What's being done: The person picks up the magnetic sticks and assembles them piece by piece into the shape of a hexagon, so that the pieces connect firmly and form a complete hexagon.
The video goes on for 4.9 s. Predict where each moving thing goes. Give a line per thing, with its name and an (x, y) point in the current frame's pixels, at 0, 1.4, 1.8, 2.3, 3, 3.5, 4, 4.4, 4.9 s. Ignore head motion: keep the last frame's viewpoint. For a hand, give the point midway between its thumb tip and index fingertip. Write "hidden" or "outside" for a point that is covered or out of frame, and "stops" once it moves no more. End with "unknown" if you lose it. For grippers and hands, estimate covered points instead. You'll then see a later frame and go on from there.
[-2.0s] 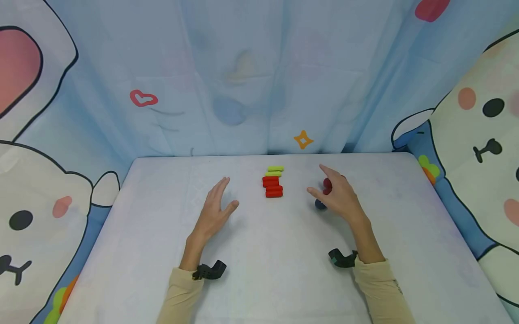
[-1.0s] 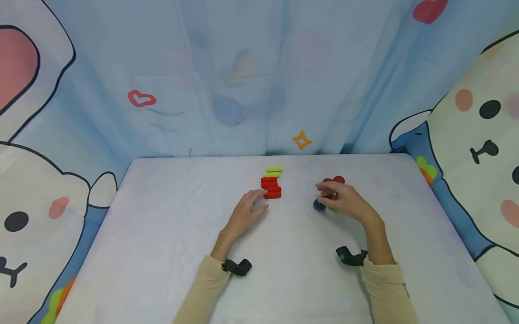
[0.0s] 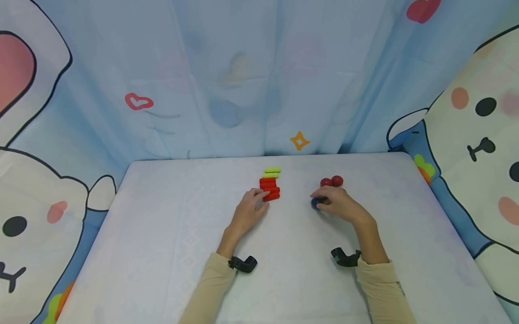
red magnetic stick: (272, 196) (270, 203) (260, 200) (253, 201) (241, 201) (240, 201) (242, 202) (244, 203) (246, 205)
blue magnetic ball: (317, 203) (307, 204) (306, 202) (303, 201) (290, 190) (279, 196) (276, 196) (270, 200) (266, 202)
left hand: (283, 197) (282, 202) (273, 199) (266, 199) (253, 199) (253, 198) (255, 199) (257, 200) (259, 202)
right hand: (327, 201) (315, 203) (315, 201) (313, 200) (305, 185) (294, 189) (291, 191) (285, 195) (281, 198)

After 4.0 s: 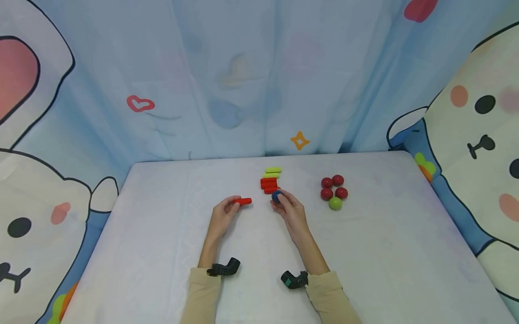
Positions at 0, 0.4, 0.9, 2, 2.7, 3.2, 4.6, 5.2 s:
blue magnetic ball: (277, 196) (271, 200) (267, 202) (264, 204) (259, 204) (257, 205) (243, 205) (237, 206)
left hand: (256, 199) (258, 200) (260, 202) (263, 203) (264, 205) (265, 204) (262, 203) (257, 202)
right hand: (292, 190) (285, 195) (282, 198) (278, 201) (279, 203) (278, 204) (284, 198) (294, 189)

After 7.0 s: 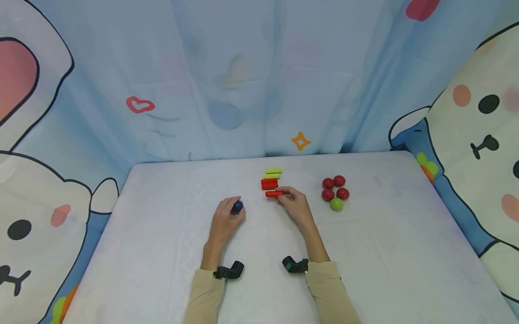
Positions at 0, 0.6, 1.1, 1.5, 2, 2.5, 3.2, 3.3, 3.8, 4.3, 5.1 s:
red magnetic stick: (274, 194) (263, 199) (259, 202) (257, 203) (251, 205) (242, 206) (239, 206) stops
right hand: (291, 191) (281, 195) (276, 198) (274, 200) (274, 199) (275, 199) (277, 197) (278, 196) (293, 184) (336, 171) (351, 179)

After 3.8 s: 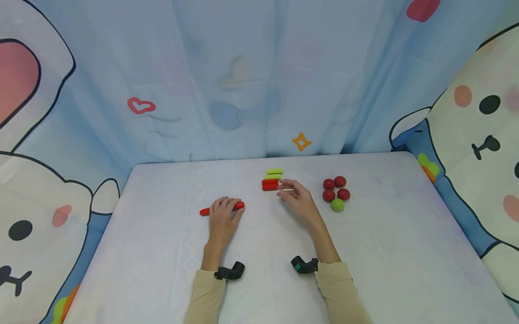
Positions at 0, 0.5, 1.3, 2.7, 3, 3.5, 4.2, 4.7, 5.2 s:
red magnetic ball: (340, 182) (340, 182) (340, 182) (343, 171) (323, 171) (281, 189) (264, 204) (262, 206) (259, 207)
right hand: (294, 185) (336, 172) (351, 180) (358, 164) (339, 164) (296, 183) (278, 199) (275, 202) (272, 204)

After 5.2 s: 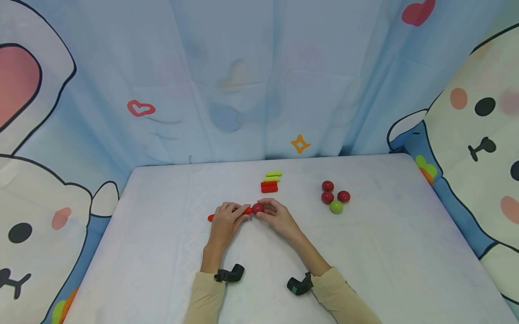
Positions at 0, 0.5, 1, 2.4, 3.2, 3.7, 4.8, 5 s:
red magnetic stick: (212, 218) (209, 215) (208, 208) (199, 214) (195, 215) stops
red magnetic ball: (258, 209) (254, 207) (249, 207) (240, 205) stops
red magnetic stick: (269, 189) (269, 189) (269, 189) (269, 189) (268, 190) (268, 192) (262, 198) (262, 198)
left hand: (264, 209) (261, 207) (256, 204) (254, 202) stops
right hand: (272, 206) (273, 205) (275, 205) (287, 187) (287, 189) (286, 192) (280, 194) (280, 194)

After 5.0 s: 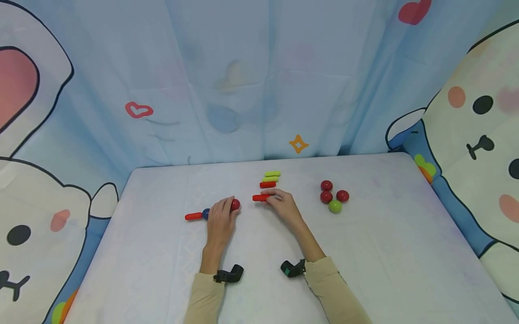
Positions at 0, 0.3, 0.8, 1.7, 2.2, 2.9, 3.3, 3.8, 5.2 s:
red magnetic stick: (194, 216) (194, 216) (194, 216) (196, 216) (198, 215) (188, 220) stops
blue magnetic ball: (207, 214) (207, 214) (208, 214) (209, 214) (210, 213) (202, 217) (199, 217) stops
red magnetic stick: (260, 198) (262, 196) (261, 198) (253, 201) (252, 202) (242, 205) stops
right hand: (279, 194) (277, 193) (274, 195) (268, 200) (267, 200) (270, 197) (270, 197) (276, 193) (329, 173)

